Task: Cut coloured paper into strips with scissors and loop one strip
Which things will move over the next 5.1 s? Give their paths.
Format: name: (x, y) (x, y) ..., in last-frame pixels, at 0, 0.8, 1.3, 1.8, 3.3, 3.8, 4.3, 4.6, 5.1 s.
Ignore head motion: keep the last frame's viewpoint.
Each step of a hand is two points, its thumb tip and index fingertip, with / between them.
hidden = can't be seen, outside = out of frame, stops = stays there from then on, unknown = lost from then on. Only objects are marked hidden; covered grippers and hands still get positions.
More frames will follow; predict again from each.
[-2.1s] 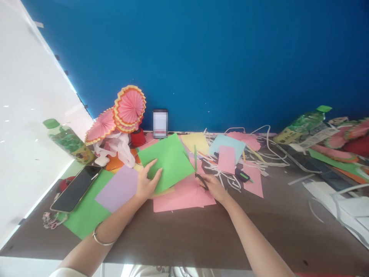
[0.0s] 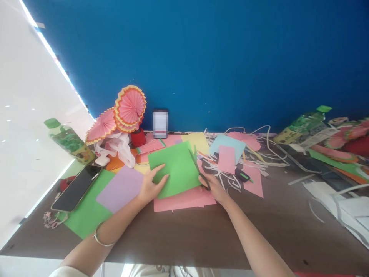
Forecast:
green paper sheet: (175, 169) (175, 169) (176, 171) (176, 171) (175, 170) (175, 170) (175, 170) (175, 171) (182, 179)
left hand: (165, 175)/(164, 165) (165, 175)/(164, 165) (166, 177)/(165, 166) (166, 177)/(165, 166) (166, 177)/(165, 166) (166, 176)/(164, 166) (166, 176)/(164, 166) (166, 176)/(164, 166) (170, 182)/(171, 172)

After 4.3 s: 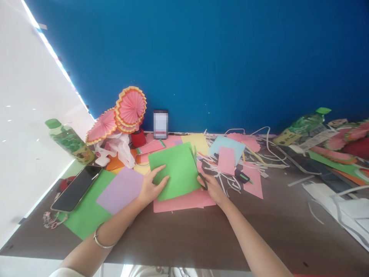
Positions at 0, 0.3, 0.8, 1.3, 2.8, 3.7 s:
green paper sheet: (175, 171) (175, 171) (182, 179) (182, 180) (154, 159) (157, 159)
black-handled scissors: (198, 171) (199, 171) (204, 171) (203, 171) (211, 164) (199, 135)
green paper strip: hidden hidden hidden hidden (187, 175) (197, 156)
left hand: (166, 177)/(165, 166) (166, 176)/(164, 166) (170, 183)/(171, 172) (171, 183)/(171, 172) (147, 162)/(147, 154) (152, 162)/(150, 154)
right hand: (197, 176)/(202, 184) (198, 175)/(205, 185) (201, 174)/(203, 184) (201, 173)/(201, 182) (207, 167)/(209, 169) (200, 139)/(199, 137)

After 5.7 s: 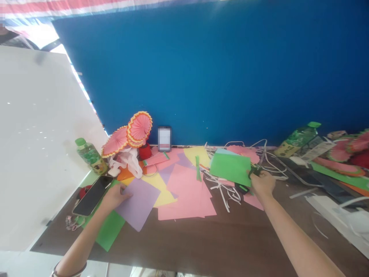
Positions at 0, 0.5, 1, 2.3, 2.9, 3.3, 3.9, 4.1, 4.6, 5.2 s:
green paper sheet: (231, 167) (233, 169) hidden (247, 174) (232, 174) (229, 173) (232, 176) stops
black-handled scissors: (254, 169) (255, 171) hidden (276, 187) (258, 183) (233, 180) (236, 182) stops
light blue paper sheet: (225, 152) (225, 152) (225, 152) (233, 155) (232, 136) (208, 143) (182, 172) (182, 171) (171, 178) (171, 176)
purple paper sheet: (137, 203) (122, 192) (127, 197) (135, 198) stops
left hand: (131, 193)/(124, 192) (115, 187)/(114, 187) (119, 191)/(120, 187) (216, 158)/(215, 155) (214, 135)/(213, 135) (180, 150)/(175, 147) (169, 179)/(168, 175) (161, 175)/(157, 166) (164, 196)/(168, 193) (162, 200)/(162, 201)

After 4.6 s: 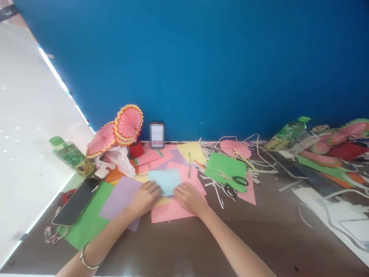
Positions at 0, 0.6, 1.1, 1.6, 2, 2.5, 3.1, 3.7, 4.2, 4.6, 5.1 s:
left hand: (157, 196)/(162, 193) (156, 201)/(156, 202) (154, 196)/(152, 198) (153, 190)/(152, 192) (153, 188)/(151, 192) (153, 188)/(150, 191) (153, 194)/(161, 190) (168, 204)/(168, 190) (170, 206)/(168, 190) (169, 207)/(170, 192) (168, 207)/(170, 193)
right hand: (175, 193)/(177, 196) (174, 195)/(176, 197) (176, 193)/(178, 197) (176, 189)/(178, 192) (176, 188)/(179, 192) (175, 187)/(179, 192) (174, 187)/(178, 192) (178, 185)/(182, 190) (179, 183)/(180, 184) (177, 203)/(169, 190) (178, 202)/(170, 191)

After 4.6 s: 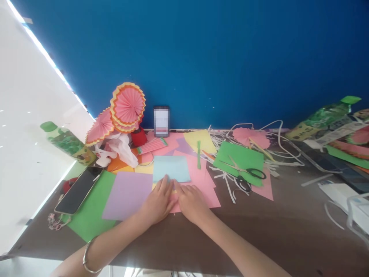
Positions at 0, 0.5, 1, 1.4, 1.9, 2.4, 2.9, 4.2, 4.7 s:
left hand: (175, 200)/(176, 183) (173, 199)/(175, 184) (173, 201)/(173, 187) (171, 199)/(162, 183) (168, 198)/(155, 187) (169, 195)/(167, 178) (167, 194)/(168, 181) (168, 188)/(170, 190) (161, 183)/(167, 185)
right hand: (183, 196)/(174, 182) (184, 195)/(176, 182) (184, 193)/(183, 183) (188, 192)/(188, 183) (188, 191)/(189, 184) (193, 189)/(193, 185) (200, 178)/(199, 182) (179, 188)/(181, 193) (186, 189)/(189, 196)

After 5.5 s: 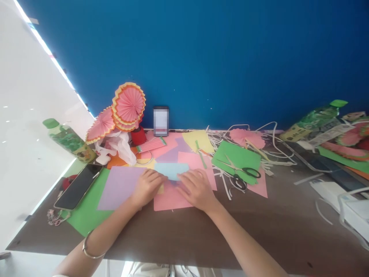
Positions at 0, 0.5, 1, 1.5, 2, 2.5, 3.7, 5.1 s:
left hand: (158, 179)/(164, 178) (164, 186)/(165, 188) (160, 187)/(158, 190) (164, 189)/(169, 185) (162, 187)/(159, 188) (159, 182)/(153, 186) (163, 191)/(165, 192) (165, 187)/(168, 189)
right hand: (183, 182)/(181, 177) (180, 184)/(174, 186) (185, 181)/(180, 183) (180, 184)/(175, 185) (180, 187)/(180, 190) (181, 182)/(185, 187) (189, 182)/(193, 183) (179, 186)/(177, 190)

